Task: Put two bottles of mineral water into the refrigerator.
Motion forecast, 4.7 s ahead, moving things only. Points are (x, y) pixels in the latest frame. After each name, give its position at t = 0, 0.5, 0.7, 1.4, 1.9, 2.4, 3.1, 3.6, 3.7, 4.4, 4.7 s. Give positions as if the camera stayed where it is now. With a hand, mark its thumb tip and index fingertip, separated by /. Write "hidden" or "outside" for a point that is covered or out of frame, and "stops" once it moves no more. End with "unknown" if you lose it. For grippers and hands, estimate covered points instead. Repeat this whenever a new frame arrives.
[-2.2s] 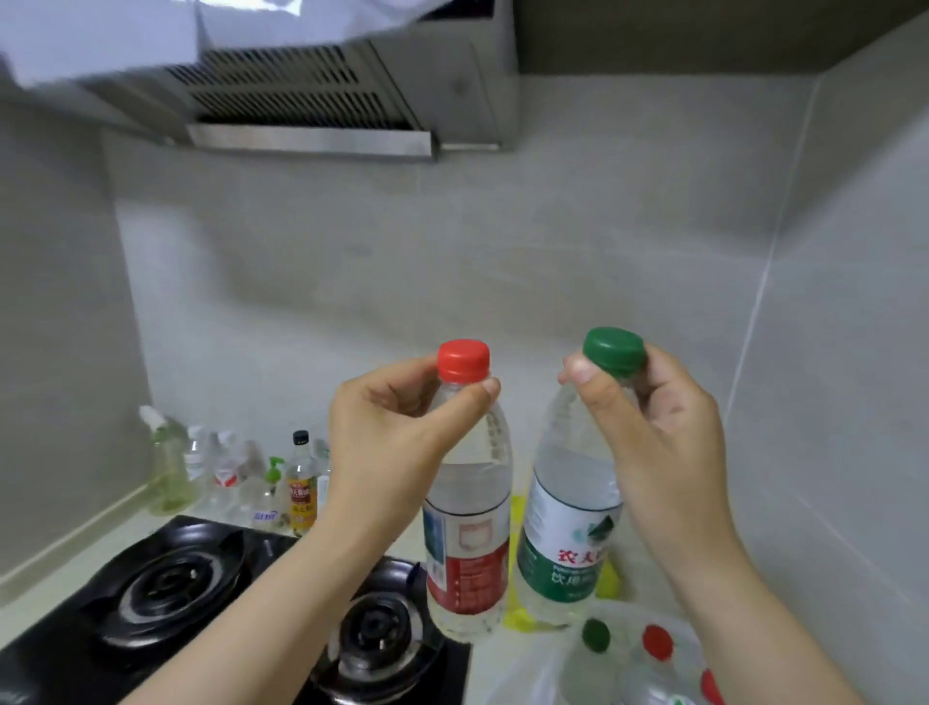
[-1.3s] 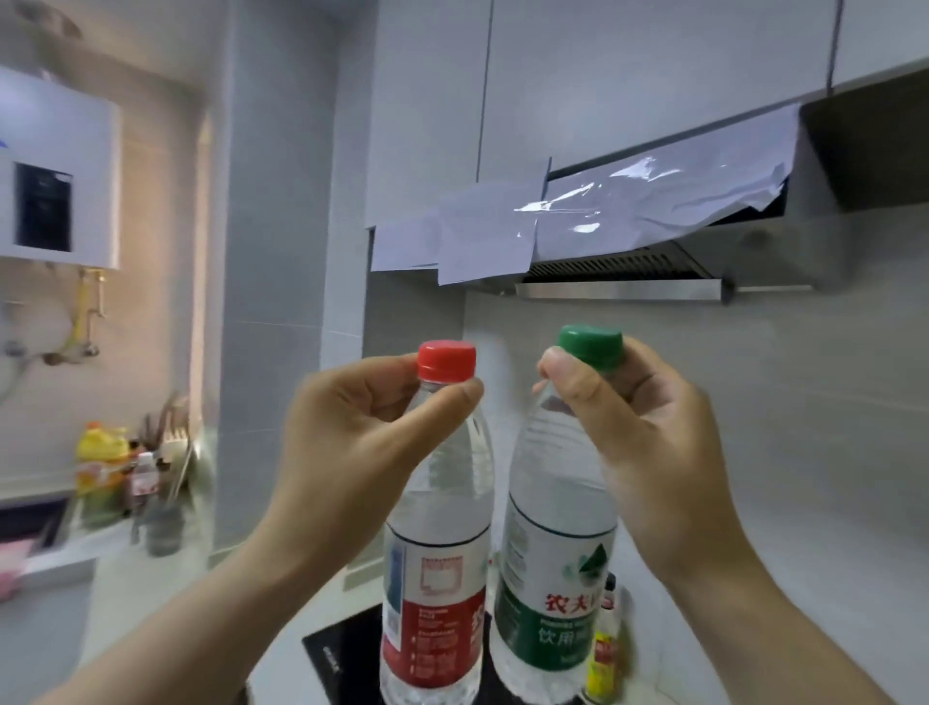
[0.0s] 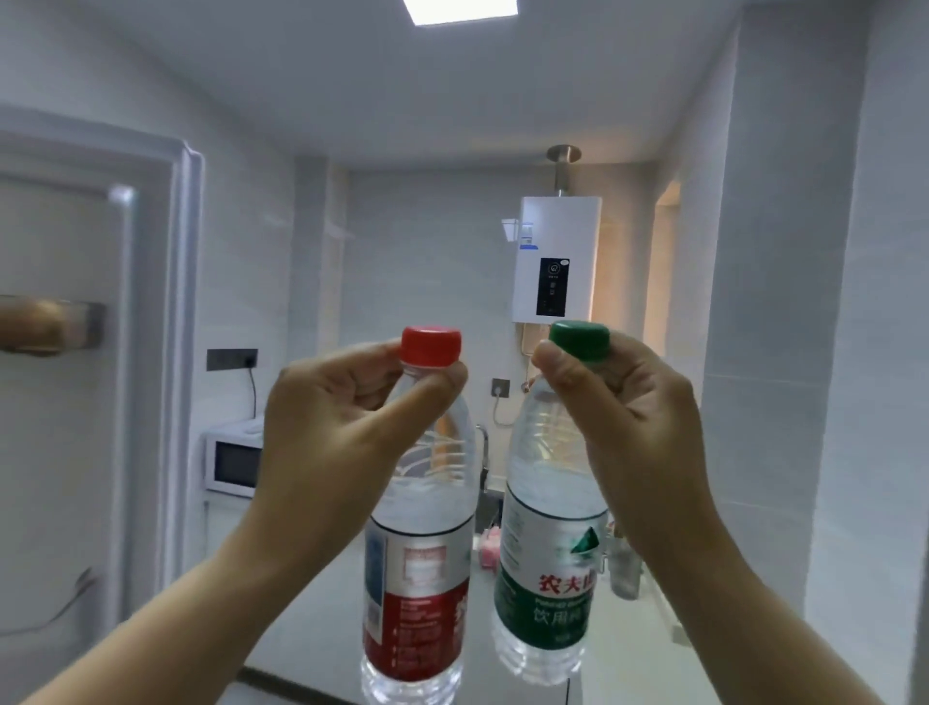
red-capped water bottle with red label: (420, 526) (326, 518) (209, 534) hidden hidden hidden hidden hidden hidden hidden hidden
green-capped water bottle with green and white label: (555, 509) (432, 480) (341, 485) outside outside outside hidden hidden outside outside outside
left hand: (470, 377)/(468, 351) (356, 390)/(352, 367) (249, 391)/(248, 370) outside unknown
right hand: (545, 348)/(537, 333) (407, 362)/(398, 360) (317, 359)/(310, 355) outside outside outside unknown

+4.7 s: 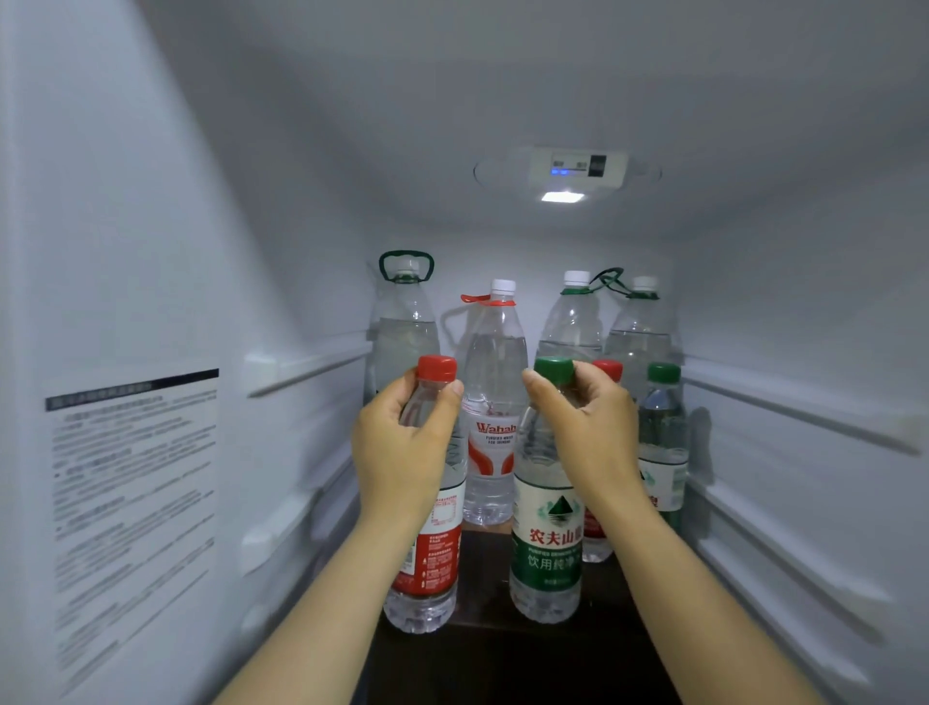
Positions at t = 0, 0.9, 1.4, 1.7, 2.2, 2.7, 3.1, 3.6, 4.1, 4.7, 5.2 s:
red-capped water bottle with red label: (430, 499) (432, 498) (462, 485) (486, 473) (490, 462) (491, 459) (495, 460) (507, 460) (497, 459) stops
green-capped water bottle with green and white label: (550, 494) (541, 465) (542, 459) (545, 459) (552, 457) stops
left hand: (463, 378)/(463, 373) (460, 378)/(460, 370) (485, 375)/(487, 377) (506, 377)/(510, 377) (499, 369)/(504, 370) (500, 372)/(505, 373) (502, 376)/(506, 378) (512, 374)/(515, 383) (527, 396)/(483, 359) (653, 573)/(634, 429) unknown
right hand: (529, 371)/(530, 379) (521, 372)/(554, 379) (519, 366)/(544, 372) (526, 367)/(549, 372) (534, 368)/(556, 368) (543, 371)/(553, 345) (558, 382)/(569, 342) (563, 404)/(578, 352) (598, 402)/(601, 352) (756, 619)/(740, 514) unknown

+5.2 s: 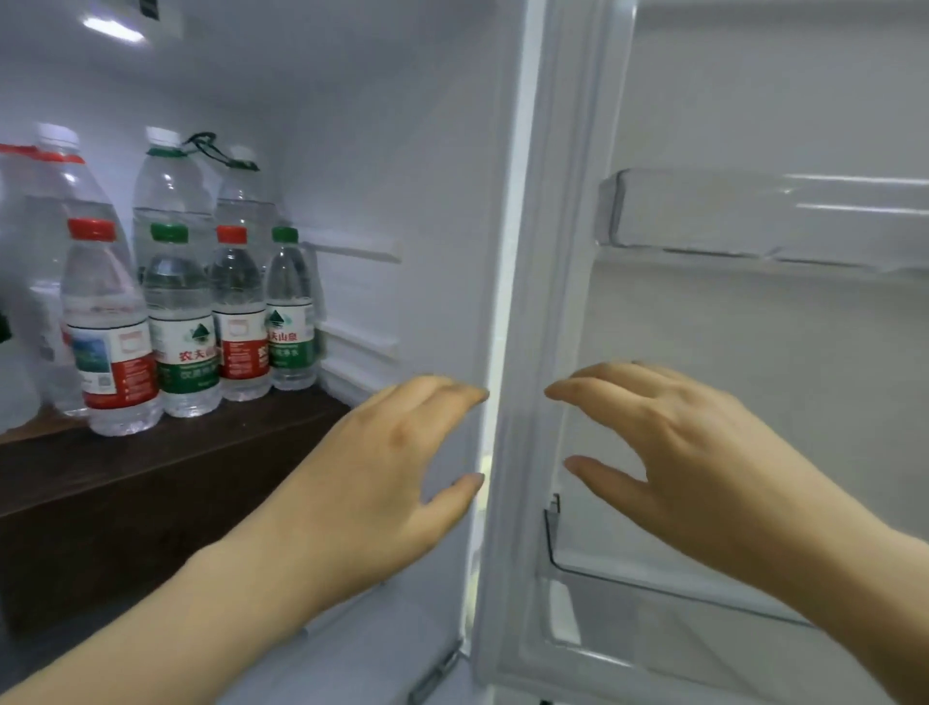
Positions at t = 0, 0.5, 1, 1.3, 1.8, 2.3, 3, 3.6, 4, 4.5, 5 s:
left hand: (486, 479)/(487, 400) outside/(893, 482) outside outside unknown
right hand: (570, 473)/(551, 406) outside outside unknown

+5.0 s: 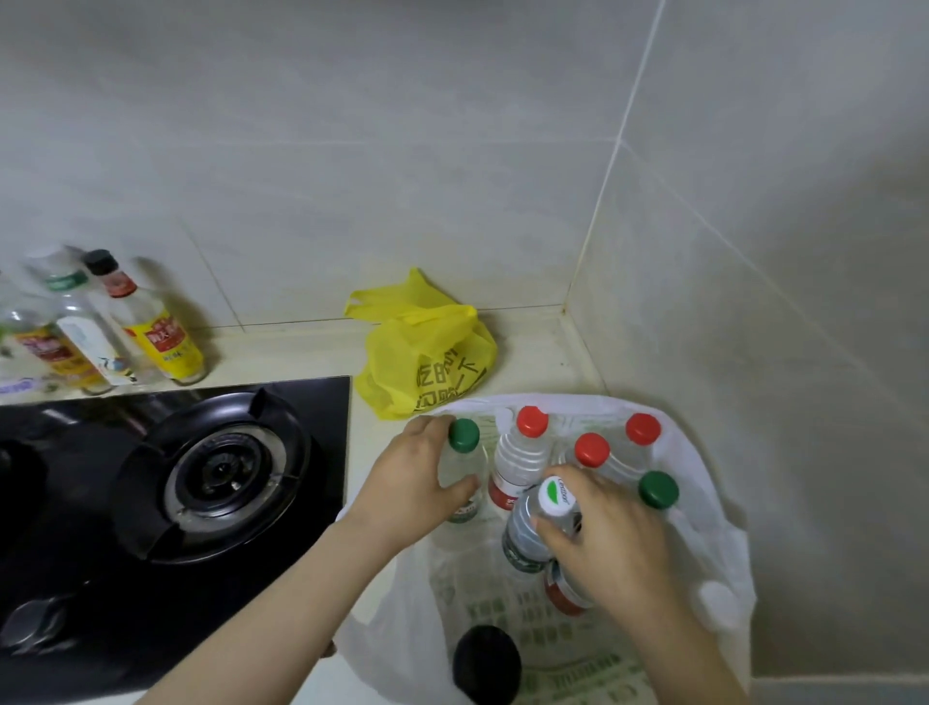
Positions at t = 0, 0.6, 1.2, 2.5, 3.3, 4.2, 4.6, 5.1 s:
green-capped water bottle with green and white label: (462, 472) (462, 474) (448, 498) (36, 421) hidden hidden hidden hidden
white-capped water bottle with dark green label: (537, 526) (538, 526) (536, 528) (260, 366) hidden hidden hidden hidden
left hand: (480, 473)/(458, 411) (478, 478)/(465, 426) (471, 501)/(457, 444) outside unknown
right hand: (530, 505)/(540, 468) (530, 509)/(548, 479) (528, 516)/(541, 483) (119, 68)/(172, 104) unknown

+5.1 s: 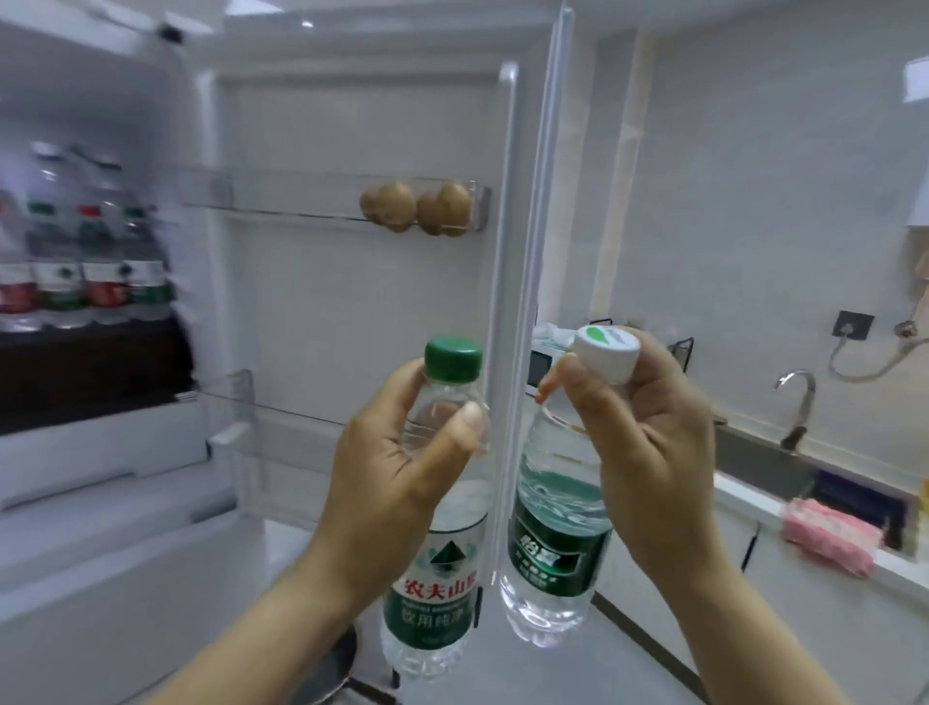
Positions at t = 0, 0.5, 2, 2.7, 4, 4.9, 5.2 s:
green-capped water bottle with green and white label: (438, 516) (215, 526) outside outside outside outside outside
white-capped water bottle with dark green label: (568, 491) (351, 458) (14, 321) (27, 292) (60, 278) stops
left hand: (482, 409)/(492, 394) (244, 405)/(250, 385) outside outside outside outside outside
right hand: (568, 361)/(556, 370) (325, 339)/(321, 346) outside outside (21, 203)/(23, 206) (32, 205)/(36, 206) (25, 207)/(30, 208)

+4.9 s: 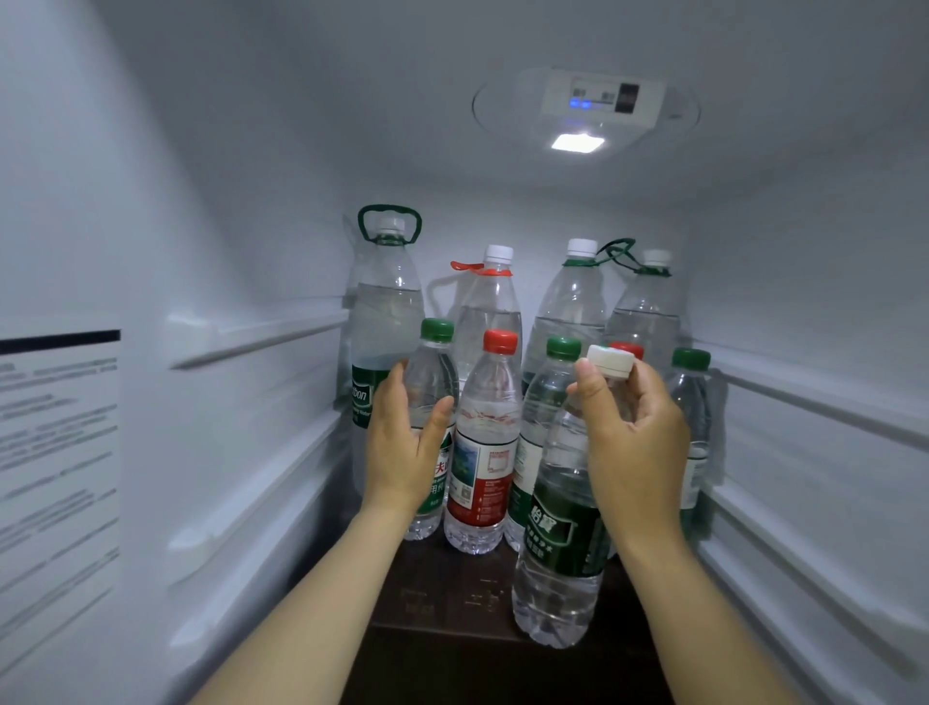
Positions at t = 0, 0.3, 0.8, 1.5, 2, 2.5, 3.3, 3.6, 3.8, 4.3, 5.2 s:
white-capped water bottle with dark green label: (572, 499) (565, 500) (667, 493) (693, 498) (688, 494) (688, 494) (688, 494) hidden hidden hidden hidden
left hand: (454, 392)/(401, 357) (449, 396)/(403, 356) (450, 396)/(402, 355) (451, 394)/(401, 352) (469, 408)/(414, 356) (631, 649)/(614, 522) unknown
right hand: (584, 361)/(582, 361) (565, 361)/(565, 361) (661, 373)/(670, 378) (688, 375)/(701, 387) (681, 403)/(740, 379) (757, 704)/(768, 606) unknown

